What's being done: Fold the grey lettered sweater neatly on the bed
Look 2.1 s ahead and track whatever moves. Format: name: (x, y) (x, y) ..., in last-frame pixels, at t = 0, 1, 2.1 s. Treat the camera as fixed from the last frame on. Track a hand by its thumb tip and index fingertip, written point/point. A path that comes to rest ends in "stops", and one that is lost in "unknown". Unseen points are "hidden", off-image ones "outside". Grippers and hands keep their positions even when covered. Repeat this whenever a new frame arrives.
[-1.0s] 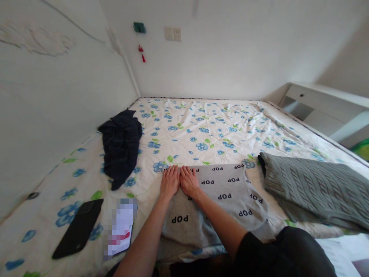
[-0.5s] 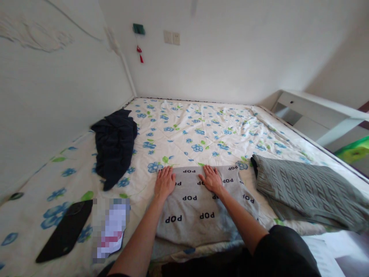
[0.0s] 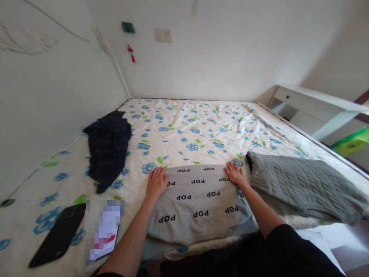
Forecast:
left hand: (167, 173)/(165, 167) (166, 175)/(166, 167) (143, 204)/(140, 205)
right hand: (226, 168)/(227, 163) (220, 170)/(222, 164) (242, 190)/(245, 193)

